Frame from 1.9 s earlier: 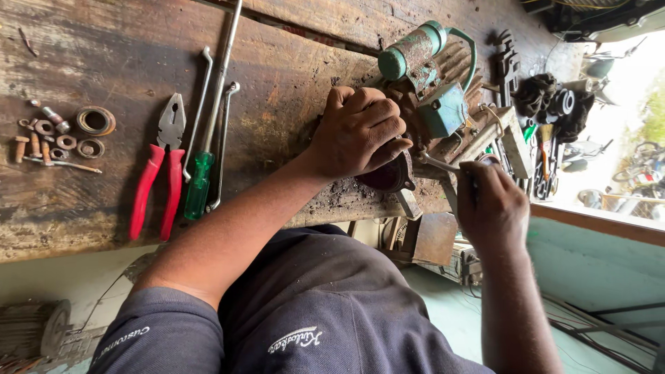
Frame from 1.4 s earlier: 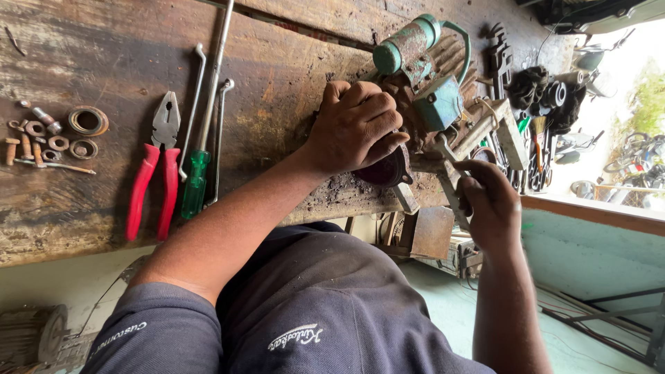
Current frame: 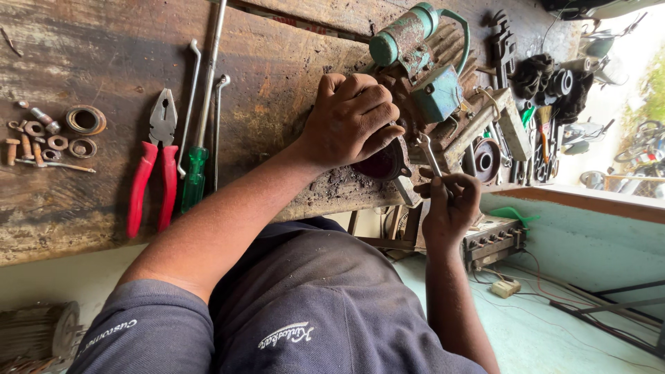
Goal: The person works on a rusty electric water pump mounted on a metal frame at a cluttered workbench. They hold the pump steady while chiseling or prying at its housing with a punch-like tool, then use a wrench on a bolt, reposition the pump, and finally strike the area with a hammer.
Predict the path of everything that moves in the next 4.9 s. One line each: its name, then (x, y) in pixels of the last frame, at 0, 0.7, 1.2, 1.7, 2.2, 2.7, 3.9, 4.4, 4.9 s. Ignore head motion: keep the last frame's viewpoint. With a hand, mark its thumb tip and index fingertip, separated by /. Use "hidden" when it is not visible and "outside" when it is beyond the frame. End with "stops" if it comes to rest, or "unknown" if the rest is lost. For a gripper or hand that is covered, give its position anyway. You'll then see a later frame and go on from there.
small silver open-end wrench: (434, 166) (441, 174) (441, 164) (441, 154) (443, 152) (458, 156) (495, 164) (452, 148) (441, 148)
left hand: (404, 132)/(390, 115) (404, 131)/(392, 113) (403, 132)/(393, 114) (402, 132)/(393, 114) (417, 128)/(407, 95) (405, 125)/(461, 72) (412, 125)/(428, 78) (406, 128)/(382, 131) (403, 131)/(386, 134)
right hand: (437, 182)/(446, 180) (455, 181)/(448, 169) (455, 173)/(454, 165) (456, 152)/(458, 152) (459, 148)/(460, 149) (449, 151)/(451, 153) (453, 174)/(458, 168) (438, 180)/(443, 180) (444, 183)/(449, 185)

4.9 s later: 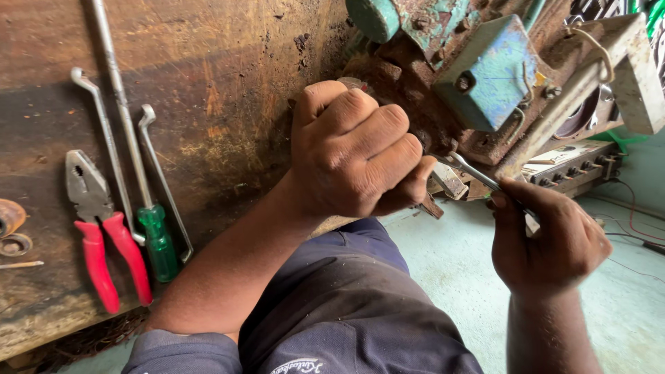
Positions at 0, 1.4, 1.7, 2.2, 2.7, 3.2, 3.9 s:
rusty teal water pump on metal frame: (473, 83) (480, 63) (464, 56) (453, 44) (457, 64) (480, 83) (472, 89)
small silver open-end wrench: (492, 185) (522, 208) (510, 195) (532, 197) (424, 217) (363, 228) (319, 185)
left hand: (423, 156)/(398, 153) (448, 128)/(532, 61) (434, 110)/(500, 58) (408, 84)/(478, 39) (403, 108)/(424, 54) (427, 157)/(407, 143) (409, 144)/(395, 137)
right hand: (502, 187)/(510, 190) (484, 172)/(506, 179) (469, 168)/(491, 175) (491, 173)/(515, 153) (459, 154)/(469, 160) (366, 219)/(365, 208) outside

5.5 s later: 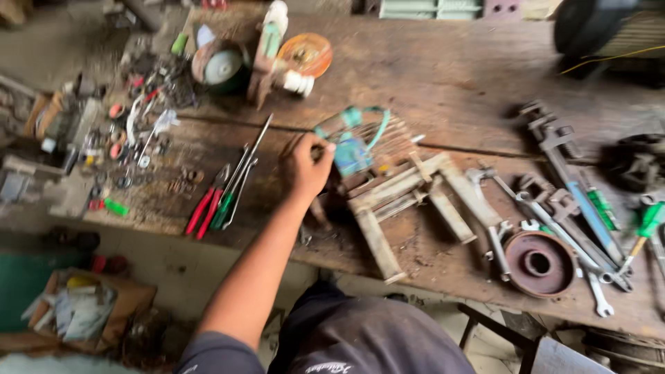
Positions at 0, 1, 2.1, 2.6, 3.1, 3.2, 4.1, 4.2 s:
rusty teal water pump on metal frame: (355, 164) (331, 157) (338, 162) (347, 163) (353, 160) (353, 163) (345, 160) (350, 159)
long steel chisel: hidden (361, 196) (344, 185) (364, 179) (384, 174) (388, 173) (342, 176) (345, 168)
left hand: (330, 146)/(321, 148) (318, 147)/(312, 165) (327, 146)/(328, 163) (323, 135)/(331, 149) (329, 138)/(334, 151) (332, 131)/(331, 149) (323, 134)/(331, 149) (330, 133)/(332, 149)
right hand: (653, 279)/outside (359, 200)/(358, 188) (341, 184)/(346, 175) (362, 188)/(363, 181) (375, 192)/(373, 179) (379, 184)/(376, 169) (347, 184)/(339, 170) (342, 174)/(335, 159)

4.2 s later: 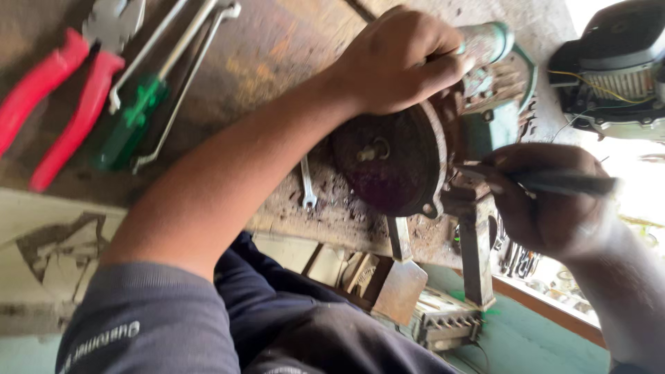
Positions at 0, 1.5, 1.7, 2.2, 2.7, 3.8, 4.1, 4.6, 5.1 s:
long steel chisel: (540, 181) (499, 165) (492, 168) (535, 250) (508, 262) (499, 245) (525, 273) (494, 250) (533, 274)
left hand: (468, 65)/(418, 76) (461, 68)/(437, 82) (458, 68)/(435, 82) (446, 77)/(407, 95) (456, 85)/(406, 98) (459, 85)/(416, 101) (455, 97)/(422, 110) (455, 89)/(421, 102) (458, 90)/(419, 103)
right hand: (488, 166)/(512, 147) (462, 174)/(474, 167) (456, 174)/(465, 165) (543, 252)/(552, 244) (500, 257)/(509, 244) (481, 246)/(500, 235) (491, 246)/(518, 235) (471, 246)/(488, 237) (485, 232)/(504, 225)

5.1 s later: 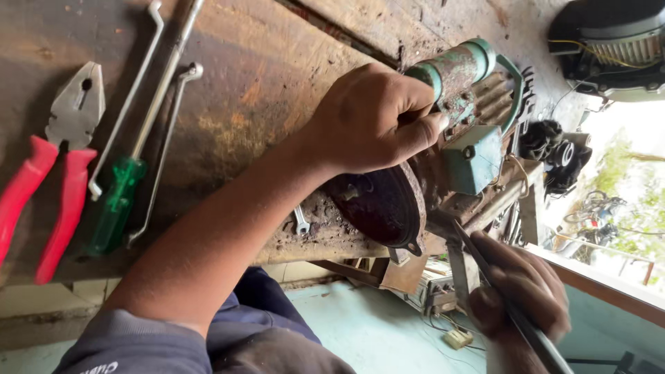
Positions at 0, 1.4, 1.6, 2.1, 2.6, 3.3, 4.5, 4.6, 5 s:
rusty teal water pump on metal frame: (465, 166) (464, 163) (476, 172) (469, 171) (462, 169) (448, 168) stops
long steel chisel: (511, 301) (500, 266) (501, 304) (424, 294) (358, 288) (347, 288) (390, 299) (380, 308) (385, 286)
left hand: (437, 122)/(400, 131) (434, 128)/(398, 137) (441, 166)/(400, 162) (420, 195)/(386, 190) (421, 195)/(384, 192) (409, 194)/(373, 192) stops
right hand: (467, 259)/(486, 250) (475, 253)/(485, 237) (480, 292)/(492, 272) (421, 295)/(436, 287) (356, 281)/(354, 255) (336, 295)/(344, 287) (390, 294)/(385, 295) (383, 301)/(384, 296) (387, 276)/(383, 272)

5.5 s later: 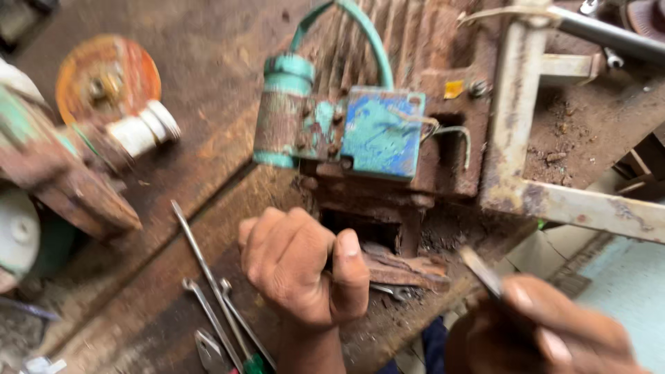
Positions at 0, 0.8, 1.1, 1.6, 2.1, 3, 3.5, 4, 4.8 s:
long steel chisel: (525, 317) (509, 293) (497, 290) (508, 289) (516, 289) (526, 301) (513, 287) (511, 295) (521, 282)
right hand: (491, 274)/(496, 259) (480, 277)/(486, 263) (480, 275)/(486, 260) (479, 276)/(486, 263) (492, 271)/(499, 258) (500, 268)/(492, 262) (494, 269)/(493, 256) (497, 283)/(504, 250) (503, 258)/(497, 226)

